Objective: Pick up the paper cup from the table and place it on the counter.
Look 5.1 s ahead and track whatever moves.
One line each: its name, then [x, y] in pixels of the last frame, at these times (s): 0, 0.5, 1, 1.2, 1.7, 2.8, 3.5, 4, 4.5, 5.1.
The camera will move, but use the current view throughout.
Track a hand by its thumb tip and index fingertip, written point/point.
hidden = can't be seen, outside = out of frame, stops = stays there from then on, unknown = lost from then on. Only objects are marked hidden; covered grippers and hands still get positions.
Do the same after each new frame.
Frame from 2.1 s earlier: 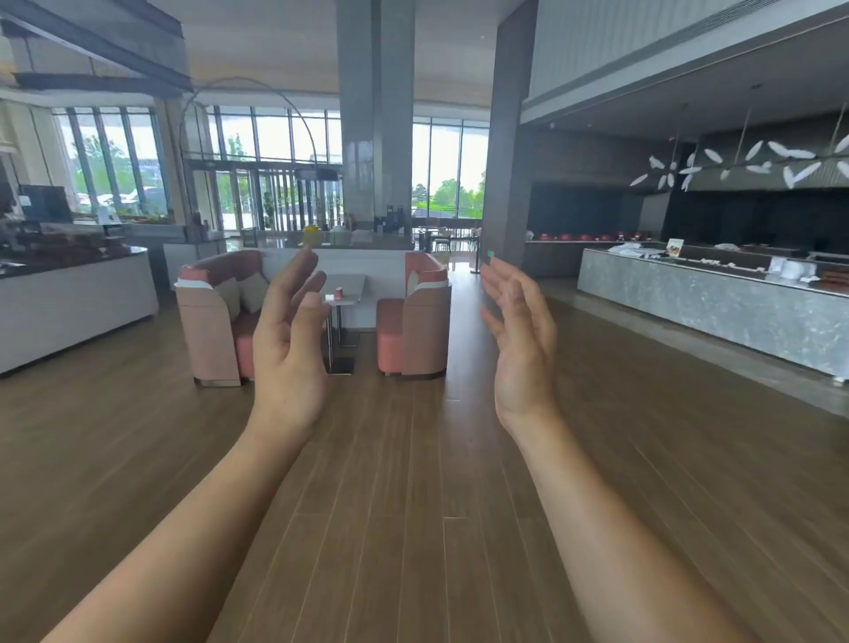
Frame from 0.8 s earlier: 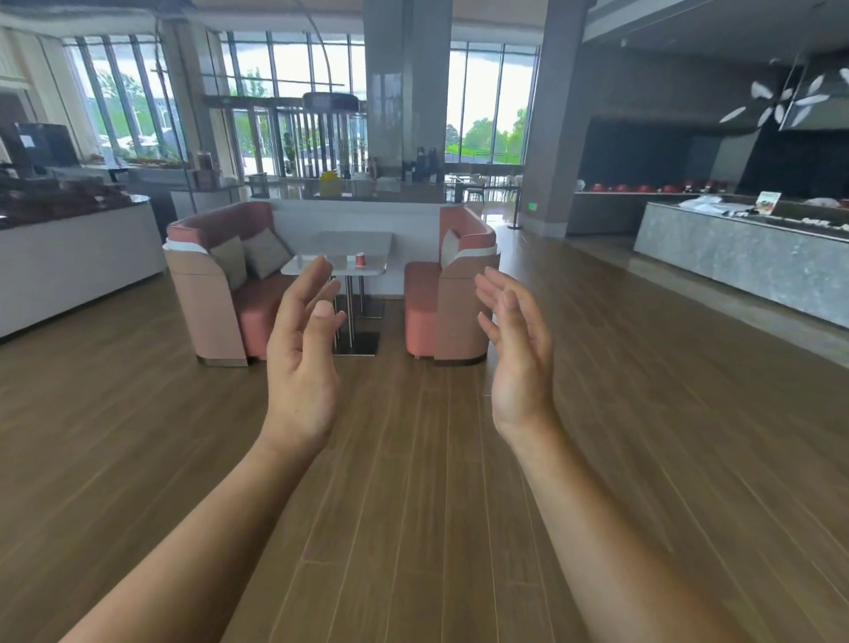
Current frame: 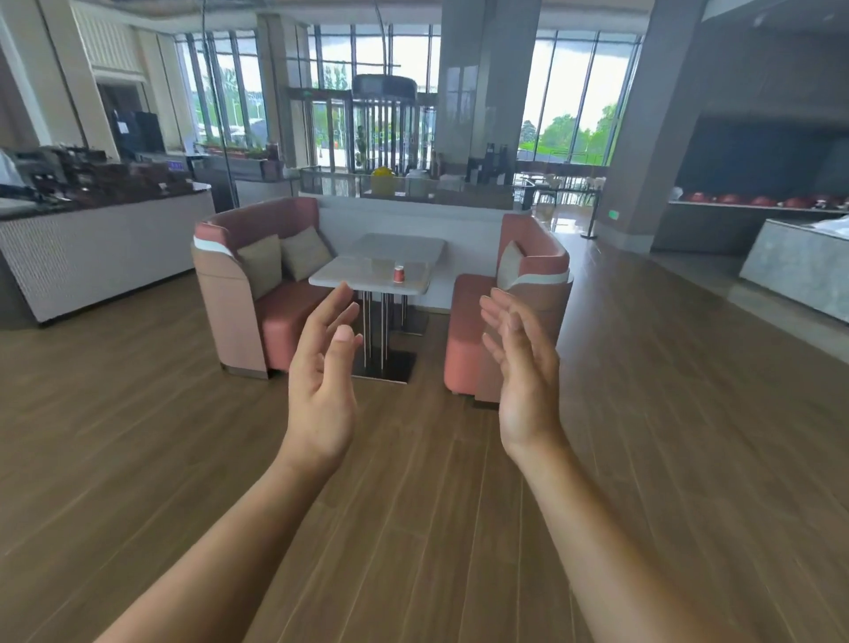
red paper cup: [398, 274] [398, 274] [398, 274] [398, 274] [398, 274] [398, 274] [398, 274] [393, 267] [351, 242] [277, 233]
left hand: [342, 324]/[344, 283] [350, 234]/[353, 217] [375, 219]/[376, 209] [382, 211]/[382, 203] [385, 203]/[384, 198] [384, 216]/[384, 215] [386, 245]/[383, 246] [370, 248]/[366, 251] [331, 234]/[328, 236] [253, 229]/[248, 229]
right hand: [508, 312]/[488, 289] [439, 222]/[437, 219] [435, 212]/[432, 208] [435, 203]/[433, 200] [426, 201]/[425, 200] [414, 213]/[414, 216] [397, 267]/[407, 265] [388, 265]/[393, 263] [347, 237]/[349, 237] [274, 227]/[273, 229]

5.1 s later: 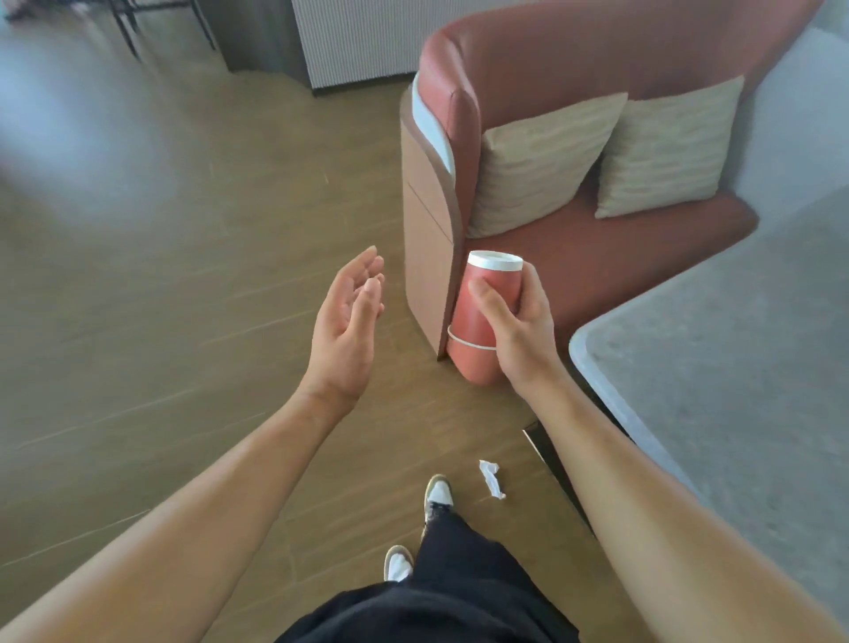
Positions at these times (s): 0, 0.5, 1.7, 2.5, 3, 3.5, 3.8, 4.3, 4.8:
red paper cup: [487, 300] [389, 112] outside outside outside outside outside outside outside
left hand: [371, 281]/[374, 249] [293, 96]/[297, 81] outside outside outside outside outside outside outside
right hand: [476, 286]/[483, 273] [377, 90]/[383, 97] outside outside outside outside outside outside outside

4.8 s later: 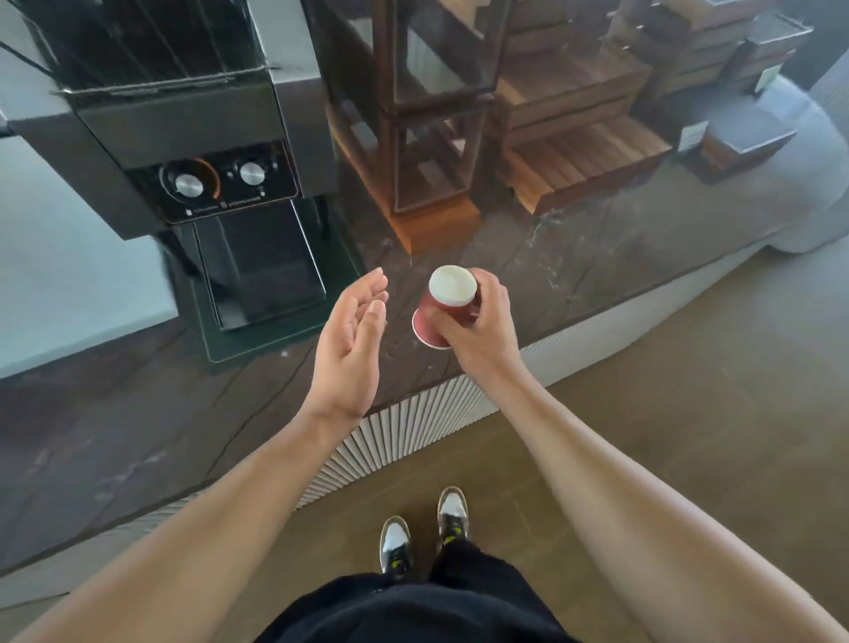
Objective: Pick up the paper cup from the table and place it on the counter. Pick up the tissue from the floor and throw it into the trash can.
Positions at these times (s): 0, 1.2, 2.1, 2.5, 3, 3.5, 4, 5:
red paper cup: [444, 306] [512, 214] [504, 197] [504, 197] [504, 197] hidden hidden hidden
left hand: [375, 304]/[381, 275] [453, 202]/[442, 199] [467, 184]/[443, 162] [508, 207]/[498, 179] [710, 387]/[726, 345] outside unknown
right hand: [427, 314]/[458, 274] [501, 217]/[526, 199] [539, 168]/[544, 152] [611, 211]/[608, 196] outside unknown

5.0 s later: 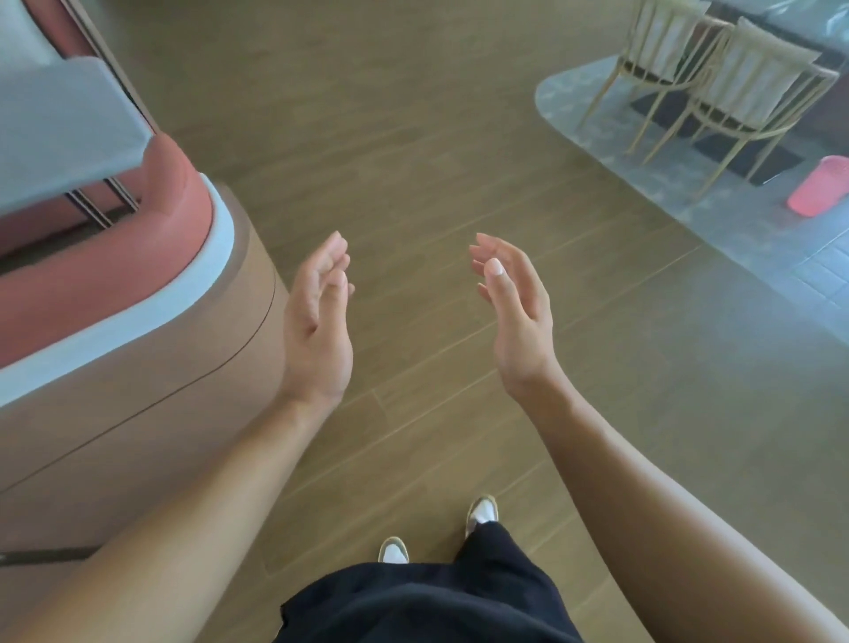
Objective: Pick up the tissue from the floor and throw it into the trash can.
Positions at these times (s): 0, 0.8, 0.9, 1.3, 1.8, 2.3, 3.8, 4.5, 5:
crumpled white tissue: hidden hidden hidden hidden [263, 256] [263, 256] [263, 256] [263, 256] [267, 237]
left hand: [334, 269]/[340, 234] [391, 57]/[381, 50] [377, 51]/[367, 46] [298, 12]/[290, 13] outside outside [245, 220]/[239, 219] [250, 254]/[246, 252] [259, 233]/[258, 236]
right hand: [491, 262]/[474, 241] [484, 49]/[470, 49] [467, 42]/[453, 44] outside outside outside [253, 200]/[249, 200] [267, 262]/[255, 257] [265, 240]/[261, 236]

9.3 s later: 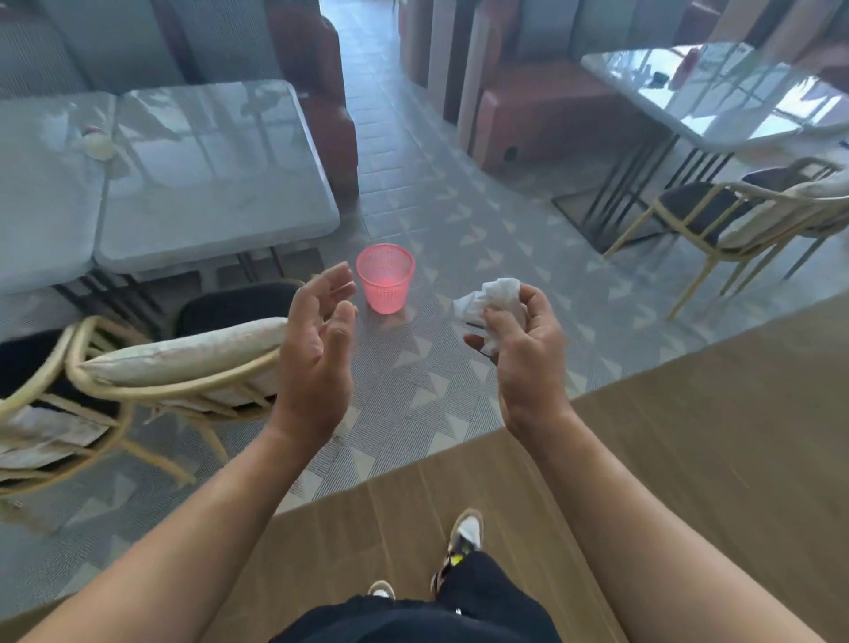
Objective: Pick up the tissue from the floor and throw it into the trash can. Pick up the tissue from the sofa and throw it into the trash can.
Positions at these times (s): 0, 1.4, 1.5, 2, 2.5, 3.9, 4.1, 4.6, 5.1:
crumpled white tissue: [488, 312] [411, 110] [403, 113] [397, 170] [396, 237] [398, 283] stops
left hand: [343, 304]/[347, 270] [367, 51]/[359, 55] [360, 52]/[352, 57] [364, 106]/[355, 105] [378, 194]/[369, 197] [363, 154]/[355, 155] [360, 112]/[351, 109] [340, 24]/[324, 22] outside
right hand: [486, 307]/[488, 291] [410, 81]/[411, 72] [402, 84]/[403, 76] [393, 139]/[393, 131] [394, 214]/[389, 208] [379, 139]/[372, 146] [377, 95]/[368, 102] [360, 1]/[344, 12] outside

